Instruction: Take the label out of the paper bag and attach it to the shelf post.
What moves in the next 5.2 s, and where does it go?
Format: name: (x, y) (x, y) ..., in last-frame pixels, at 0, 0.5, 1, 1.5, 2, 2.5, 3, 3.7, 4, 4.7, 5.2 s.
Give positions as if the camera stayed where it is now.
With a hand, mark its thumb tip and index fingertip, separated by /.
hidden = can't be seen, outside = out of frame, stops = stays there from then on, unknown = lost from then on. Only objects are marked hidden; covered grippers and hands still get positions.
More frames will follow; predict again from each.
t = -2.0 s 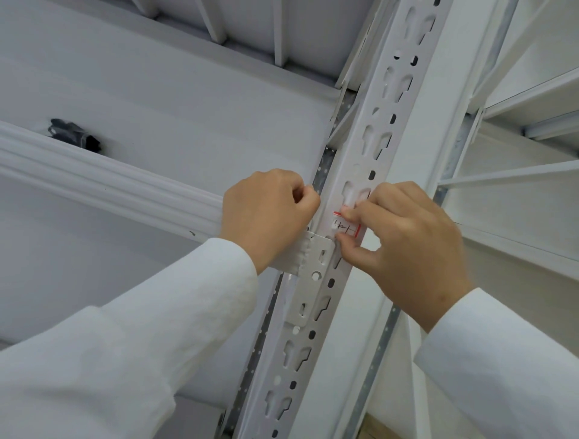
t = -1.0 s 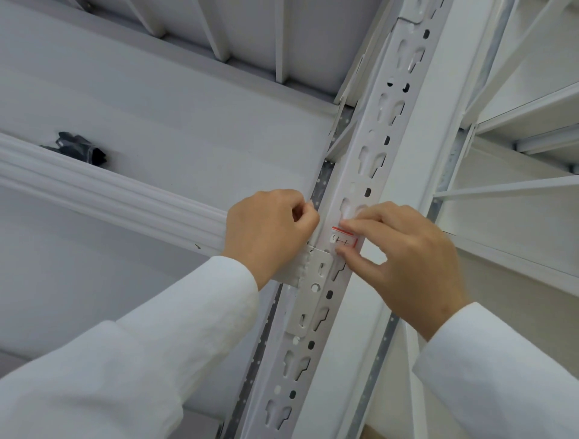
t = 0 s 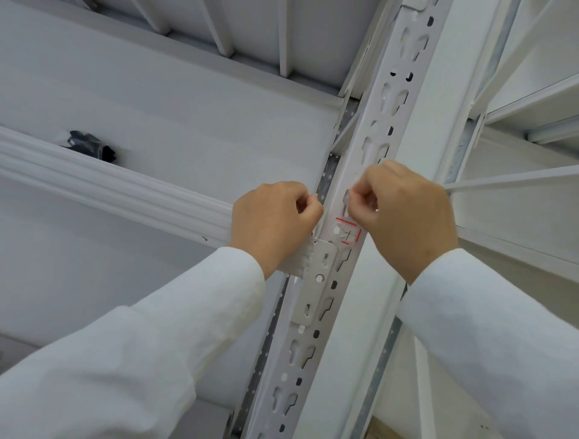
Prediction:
small red-bordered white label: (346, 232) (346, 232) (346, 232) (338, 248) (343, 239) (347, 231) (348, 233) (343, 232) stops
left hand: (310, 188)/(298, 212) (343, 221)/(352, 206) (282, 179)/(284, 195) (60, 380)/(53, 395) (94, 381)/(92, 390) (278, 268)/(276, 282) (303, 206)/(298, 222) (335, 213)/(339, 191) (342, 203)/(347, 193) (303, 173)/(304, 185) (318, 219)/(334, 210)
right hand: (360, 189)/(366, 201) (330, 207)/(341, 213) (373, 196)/(369, 203) (318, 224)/(328, 225) (334, 216)/(336, 223) (353, 226)/(347, 216) (342, 228)/(343, 221) (345, 199)/(333, 204) (348, 204)/(331, 205) (373, 197)/(390, 179) (335, 212)/(365, 175)

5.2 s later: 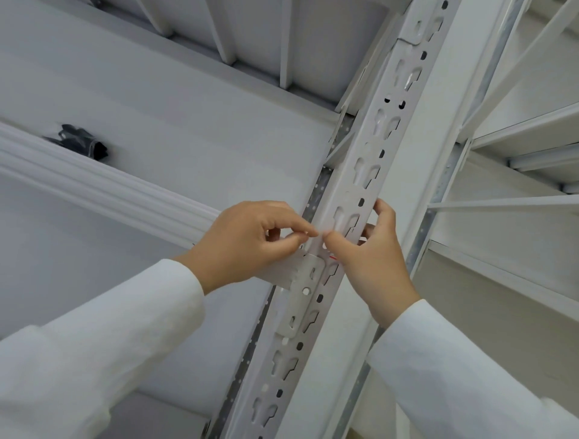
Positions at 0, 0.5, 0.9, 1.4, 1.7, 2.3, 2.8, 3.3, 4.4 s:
small red-bordered white label: (329, 251) (329, 251) (329, 251) (329, 251) (329, 251) (339, 248) stops
left hand: (308, 233)/(325, 225) (295, 246)/(316, 249) (157, 319)/(146, 337) (149, 345)/(149, 347) (292, 267)/(291, 284) (355, 253)/(349, 209) (352, 244)/(350, 208) (346, 245)/(342, 211) (347, 238)/(344, 217)
right hand: (325, 227)/(356, 193) (325, 226)/(358, 192) (324, 223)/(356, 198) (339, 230)/(367, 192) (363, 223)/(362, 211) (345, 254)/(336, 236) stops

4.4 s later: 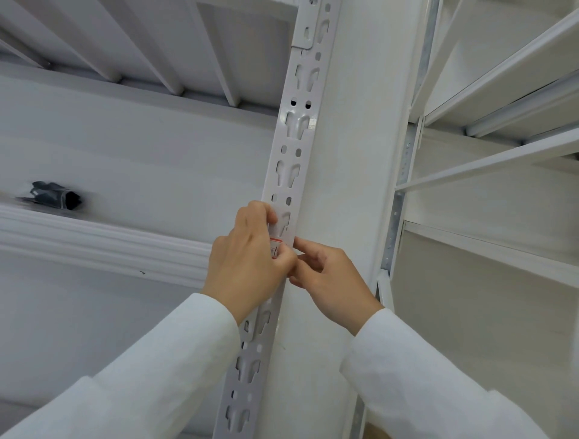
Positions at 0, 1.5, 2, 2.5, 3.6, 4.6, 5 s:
left hand: (282, 238)/(273, 219) (279, 237)/(269, 219) (245, 215)/(263, 216) (247, 215)/(263, 218) (247, 216)/(263, 220) stops
right hand: (286, 256)/(268, 238) (283, 256)/(263, 236) (275, 240)/(264, 242) (265, 236)/(267, 249) (258, 240)/(267, 253) (278, 239)/(282, 232) (267, 250)/(273, 233)

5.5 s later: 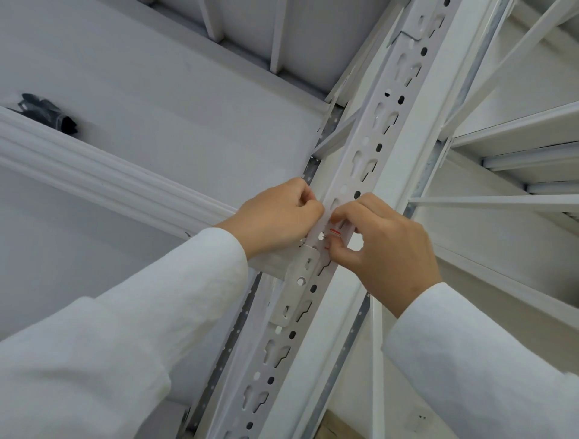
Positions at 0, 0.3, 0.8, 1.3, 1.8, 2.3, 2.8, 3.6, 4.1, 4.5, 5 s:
left hand: (317, 203)/(318, 209) (318, 202)/(319, 209) (318, 200)/(319, 210) (313, 204)/(317, 210) (318, 199)/(318, 209) (350, 260)/(357, 222) (133, 279)/(128, 300) (154, 330)/(132, 347) (347, 274)/(319, 226) (342, 270)/(314, 233) (344, 271)/(310, 235)
right hand: (334, 231)/(336, 226) (337, 231)/(338, 229) (345, 216)/(340, 211) (332, 233)/(336, 228) (341, 222)/(342, 227) (354, 233)/(369, 226) (149, 285)/(161, 280) (188, 296)/(184, 306) (340, 240)/(350, 212) (341, 239)/(343, 232) (339, 233)/(348, 239)

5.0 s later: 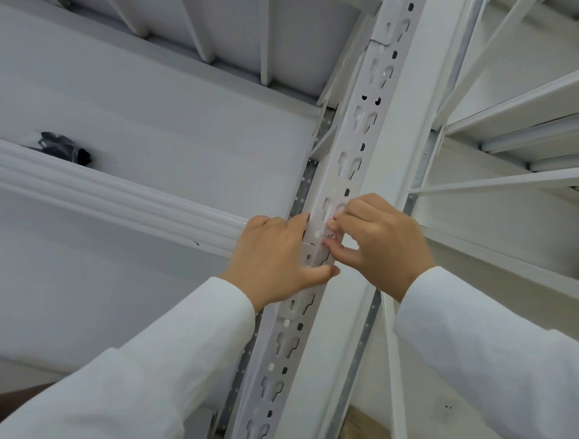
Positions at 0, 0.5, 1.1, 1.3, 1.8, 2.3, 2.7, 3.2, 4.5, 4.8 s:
left hand: (341, 263)/(308, 234) (339, 261)/(309, 230) (336, 254)/(305, 236) (335, 255)/(310, 235) (333, 253)/(313, 224) (335, 253)/(313, 227) (336, 252)/(314, 220) (336, 251)/(316, 221) (66, 327)/(66, 341) (58, 342)/(53, 369)
right hand: (333, 230)/(342, 234) (337, 214)/(345, 231) (337, 222)/(342, 236) (337, 221)/(343, 235) (334, 231)/(333, 219) (334, 232)/(334, 228) (336, 225)/(343, 232) (346, 211)/(342, 220) (53, 332)/(41, 354) (65, 348)/(57, 371)

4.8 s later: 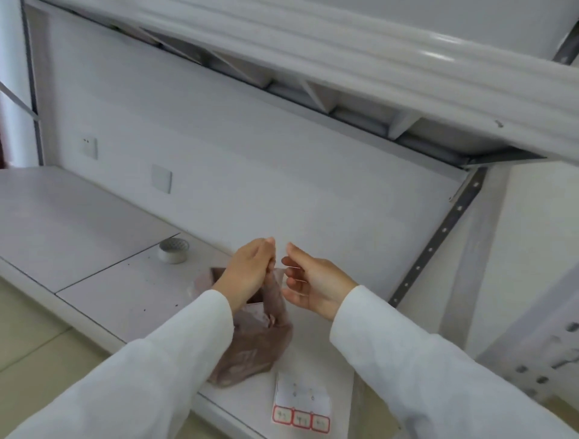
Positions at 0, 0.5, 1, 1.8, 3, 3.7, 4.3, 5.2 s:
left hand: (271, 236)/(273, 260) (313, 226)/(295, 248) outside outside outside outside outside outside
right hand: (281, 243)/(277, 262) (364, 237)/(355, 243) outside outside outside outside outside outside

